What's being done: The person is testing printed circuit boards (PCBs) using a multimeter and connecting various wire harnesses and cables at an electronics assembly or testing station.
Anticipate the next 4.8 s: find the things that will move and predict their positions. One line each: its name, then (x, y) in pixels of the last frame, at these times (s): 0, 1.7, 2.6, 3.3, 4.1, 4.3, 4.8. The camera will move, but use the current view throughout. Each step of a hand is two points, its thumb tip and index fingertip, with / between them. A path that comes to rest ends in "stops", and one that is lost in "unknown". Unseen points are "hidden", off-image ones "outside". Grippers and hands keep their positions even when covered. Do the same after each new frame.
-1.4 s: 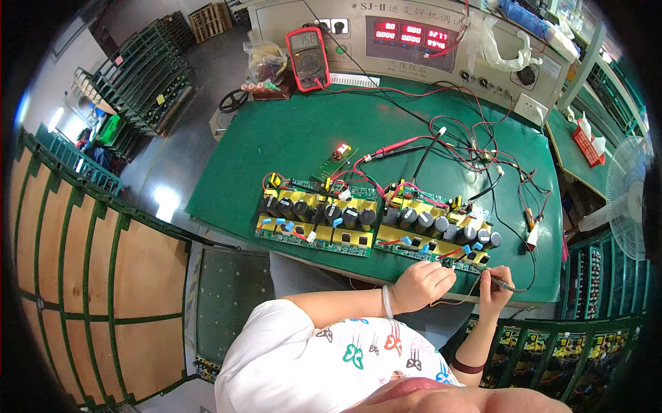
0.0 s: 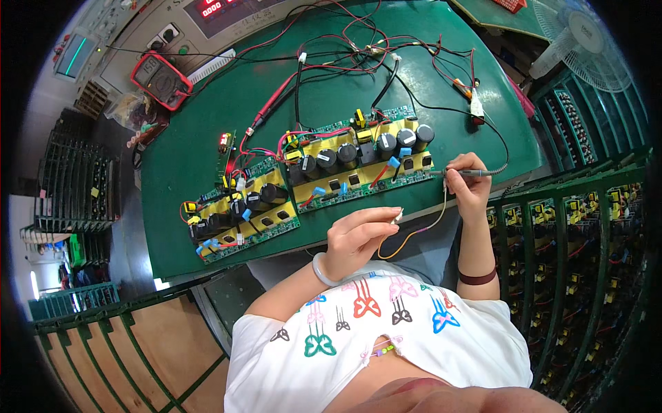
grey oscilloscope probe: (468, 172) (460, 177) (448, 180) (477, 180) (467, 173) (474, 178) (482, 131)
white ground clip on yellow wire: (397, 217) hidden (391, 186) (401, 191) stops
right hand: (448, 171)/(451, 170) (436, 175)/(440, 174) (424, 178)/(429, 177) (450, 172)/(454, 175) (445, 169)/(448, 171) (452, 171)/(456, 174) (466, 124)/(464, 131)

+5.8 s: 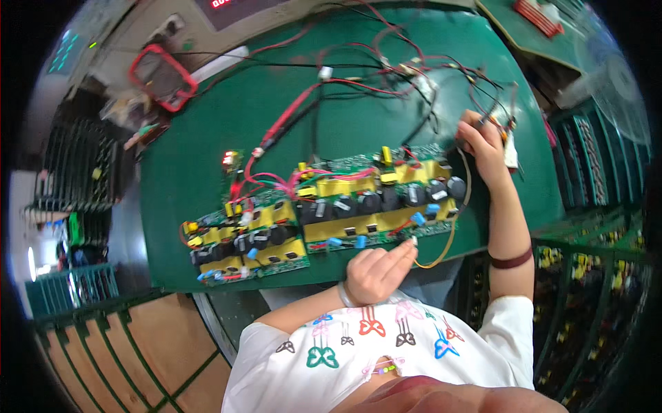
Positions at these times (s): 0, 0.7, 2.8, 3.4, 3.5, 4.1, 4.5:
grey oscilloscope probe: (477, 126) (466, 129) (477, 119) (466, 147) stops
white ground clip on yellow wire: (414, 242) (416, 244) (413, 244) (461, 267) (468, 265) (481, 246) (481, 246)
left hand: (406, 258)/(412, 252) (411, 261)/(419, 251) (405, 263)/(415, 249) (451, 269)/(460, 266) (461, 268)/(467, 264) (431, 275)/(442, 264) (409, 143)/(412, 123)
right hand: (461, 124)/(464, 138) (449, 127)/(452, 135) (465, 113)/(463, 122) (528, 127)/(532, 107) (520, 153)/(522, 129) (500, 159)/(500, 149) (433, 98)/(449, 76)

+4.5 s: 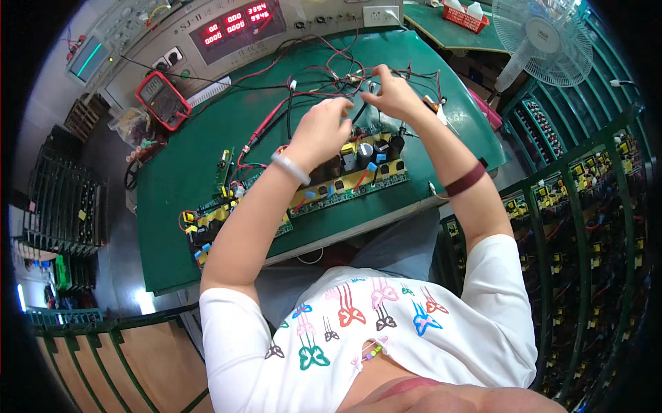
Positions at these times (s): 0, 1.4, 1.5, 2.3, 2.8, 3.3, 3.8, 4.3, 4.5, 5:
black board cable with white connector: (292, 91) (291, 87) (292, 89) (291, 94) (290, 96) (314, 85) stops
black board cable with white connector: (372, 89) (344, 73) (343, 72) (335, 78) (330, 81) (338, 77) (331, 104) stops
red and black test lead with white plug: (294, 83) (310, 54) (304, 61) (297, 78) (292, 83) (321, 84) (313, 77) stops
pink wire harness with connector: (299, 150) (299, 150) (299, 150) (299, 150) (299, 150) (299, 150) (318, 147) (327, 146) (311, 142) (270, 135)
left hand: (349, 121)/(349, 109) (291, 77)/(298, 82) (294, 80)/(302, 82) (298, 97)/(302, 97) (297, 97)/(303, 97) (281, 97)/(267, 84) (317, 153)/(314, 148) (325, 149)/(331, 143) (314, 152)/(332, 143) (316, 139)/(335, 129)
right hand: (365, 93)/(375, 75) (313, 41)/(310, 49) (306, 49)/(301, 54) (297, 69)/(292, 71) (291, 74)/(288, 76) (326, 64)/(328, 59) (353, 141)/(352, 136) (348, 147)/(347, 144) (346, 150)/(346, 151) (346, 151)/(346, 152)

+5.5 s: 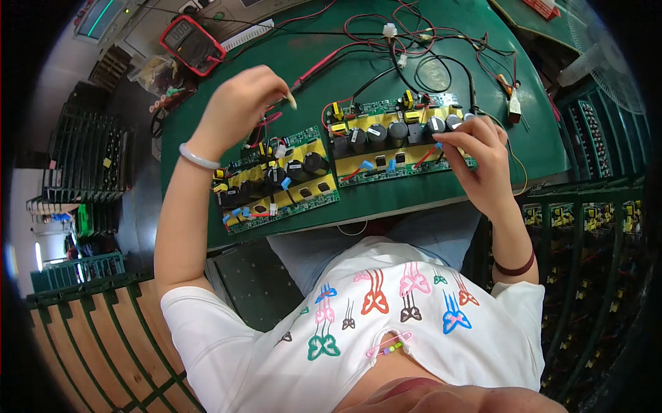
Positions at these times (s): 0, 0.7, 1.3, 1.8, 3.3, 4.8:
grey oscilloscope probe: (473, 100) (473, 100) (473, 100) (473, 100) (473, 100) (440, 175)
white ground clip on yellow wire: (496, 178) (496, 178) (496, 178) (496, 178) (496, 178) (373, 193)
pink wire harness with connector: (275, 112) (324, 123) (329, 123) (330, 120) (303, 123) (303, 123)
left hand: (278, 96)/(282, 89) (323, 124)/(321, 119) (327, 122)/(323, 118) (327, 120)/(322, 116) (451, 204)/(465, 187) (368, 205)/(374, 200)
right hand: (447, 150)/(442, 139) (455, 173)/(448, 163) (455, 178)/(448, 167) (457, 181)/(450, 170) (499, 112)/(497, 92) (425, 180)/(423, 172)

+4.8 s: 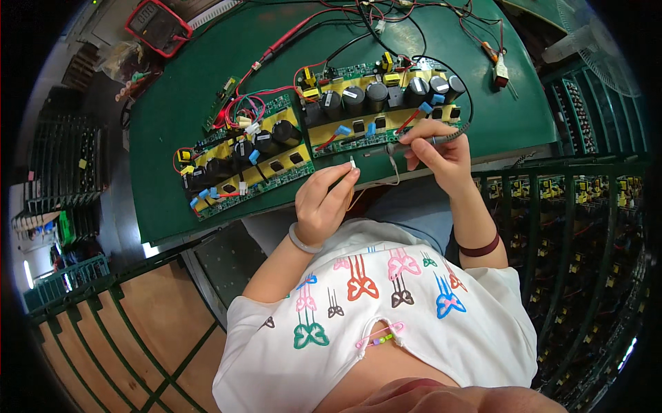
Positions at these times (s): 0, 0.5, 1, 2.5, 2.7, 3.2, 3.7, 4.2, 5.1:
grey oscilloscope probe: (426, 141) (420, 145) (421, 148) (428, 151) (424, 154) (430, 152) (449, 111) (416, 45) (402, 52)
white ground clip on yellow wire: (353, 164) (346, 156) (344, 153) (340, 152) (343, 153) (343, 151) (345, 154) stops
left hand: (348, 177)/(354, 171) (345, 172)/(347, 165) (345, 167)/(346, 159) (347, 167)/(347, 157) (346, 166)/(347, 158) (350, 168)/(350, 157) (349, 170)/(351, 159) (347, 175)/(348, 164) (355, 180)/(355, 164)
right hand: (410, 146)/(408, 138) (398, 146)/(411, 139) (397, 148)/(409, 143) (402, 144)/(415, 145) (401, 146)/(411, 149) (404, 144)/(414, 146) (428, 102)/(433, 106) (393, 44)/(406, 48) (386, 54)/(399, 55)

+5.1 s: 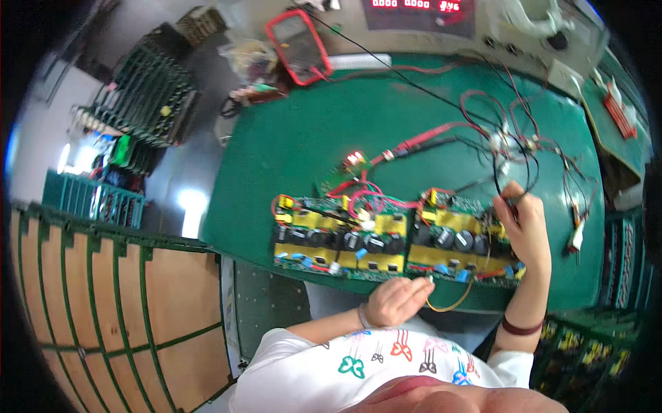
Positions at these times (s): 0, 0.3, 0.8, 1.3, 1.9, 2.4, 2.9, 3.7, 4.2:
grey oscilloscope probe: (510, 203) (505, 199) (499, 189) (497, 184) (488, 191) (486, 191) (485, 192) (486, 189) (492, 189)
right hand: (497, 200)/(506, 205) (494, 195)/(503, 203) (488, 195)/(497, 197) (488, 189)/(496, 191) (474, 194)/(478, 195) (476, 195)/(480, 195) stops

